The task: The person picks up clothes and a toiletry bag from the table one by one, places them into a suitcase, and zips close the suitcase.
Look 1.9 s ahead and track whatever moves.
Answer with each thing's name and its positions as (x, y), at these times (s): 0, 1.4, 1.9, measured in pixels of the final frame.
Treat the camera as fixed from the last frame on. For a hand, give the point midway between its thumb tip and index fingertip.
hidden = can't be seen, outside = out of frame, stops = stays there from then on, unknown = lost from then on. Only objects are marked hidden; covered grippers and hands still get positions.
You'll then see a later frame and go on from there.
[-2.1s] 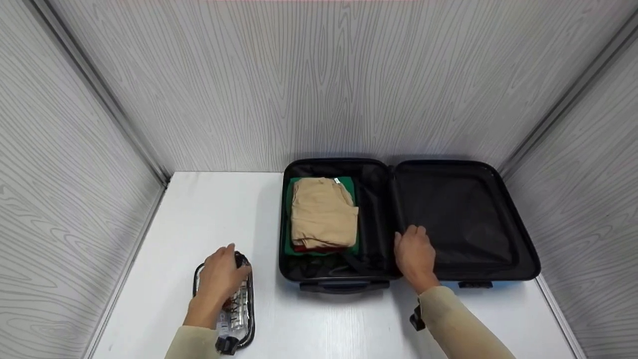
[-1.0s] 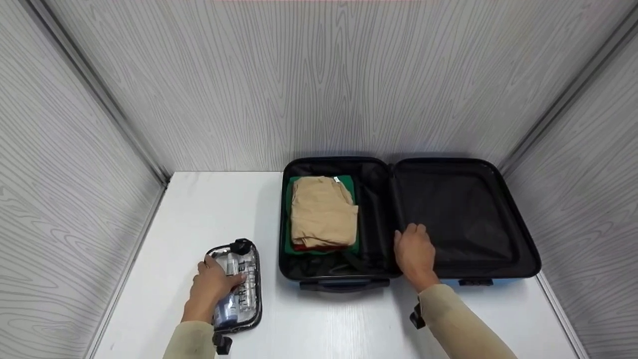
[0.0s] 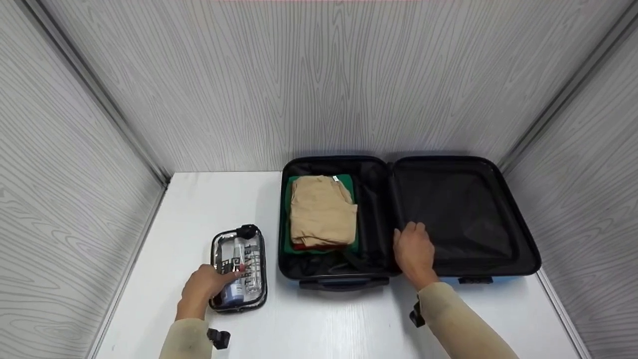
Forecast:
clear toiletry bag with black trim: (239, 269) (232, 247) (241, 223)
left hand: (223, 269) (211, 239) (214, 216)

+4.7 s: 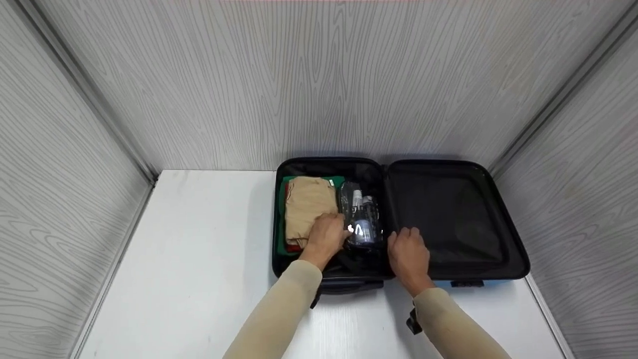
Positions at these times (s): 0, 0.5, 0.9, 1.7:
left hand: (343, 221) (340, 221) (322, 221) (274, 241)
right hand: (393, 232) (393, 233) (396, 236) (458, 256)

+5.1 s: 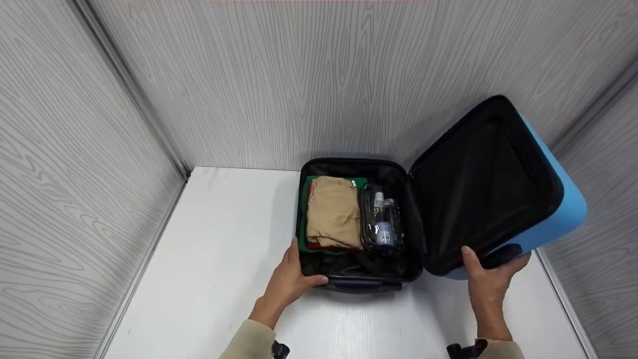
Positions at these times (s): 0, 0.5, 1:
blue hard-shell suitcase: (432, 204) (419, 199) (400, 199)
right hand: (491, 237) (472, 236) (449, 235)

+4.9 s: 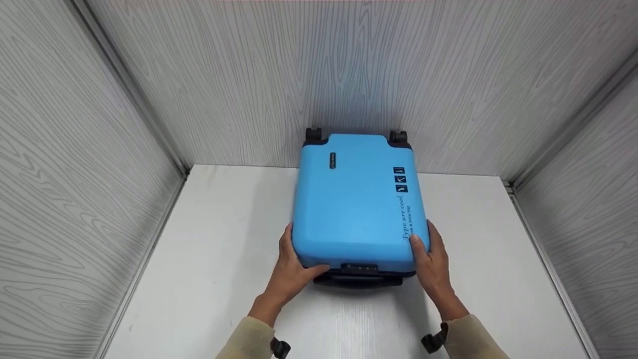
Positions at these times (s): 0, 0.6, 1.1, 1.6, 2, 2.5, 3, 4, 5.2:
left hand: (306, 238) (326, 240) (337, 240) (335, 238) stops
right hand: (417, 222) (424, 227) (418, 237) (417, 236) (419, 242) (424, 251) (408, 256) (418, 249) (414, 276)

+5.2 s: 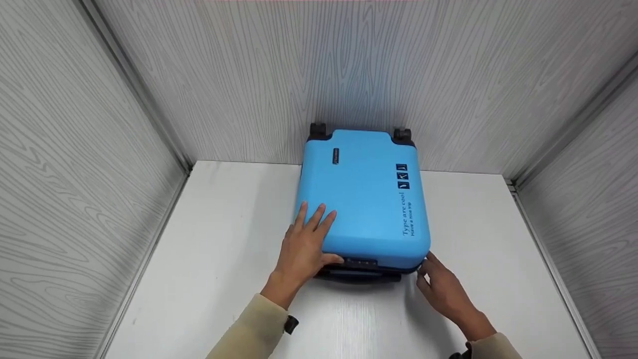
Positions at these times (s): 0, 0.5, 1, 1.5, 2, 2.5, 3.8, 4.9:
right hand: (414, 272) (412, 271) (408, 273) (402, 274) (403, 275) (396, 277) (373, 275) (341, 273)

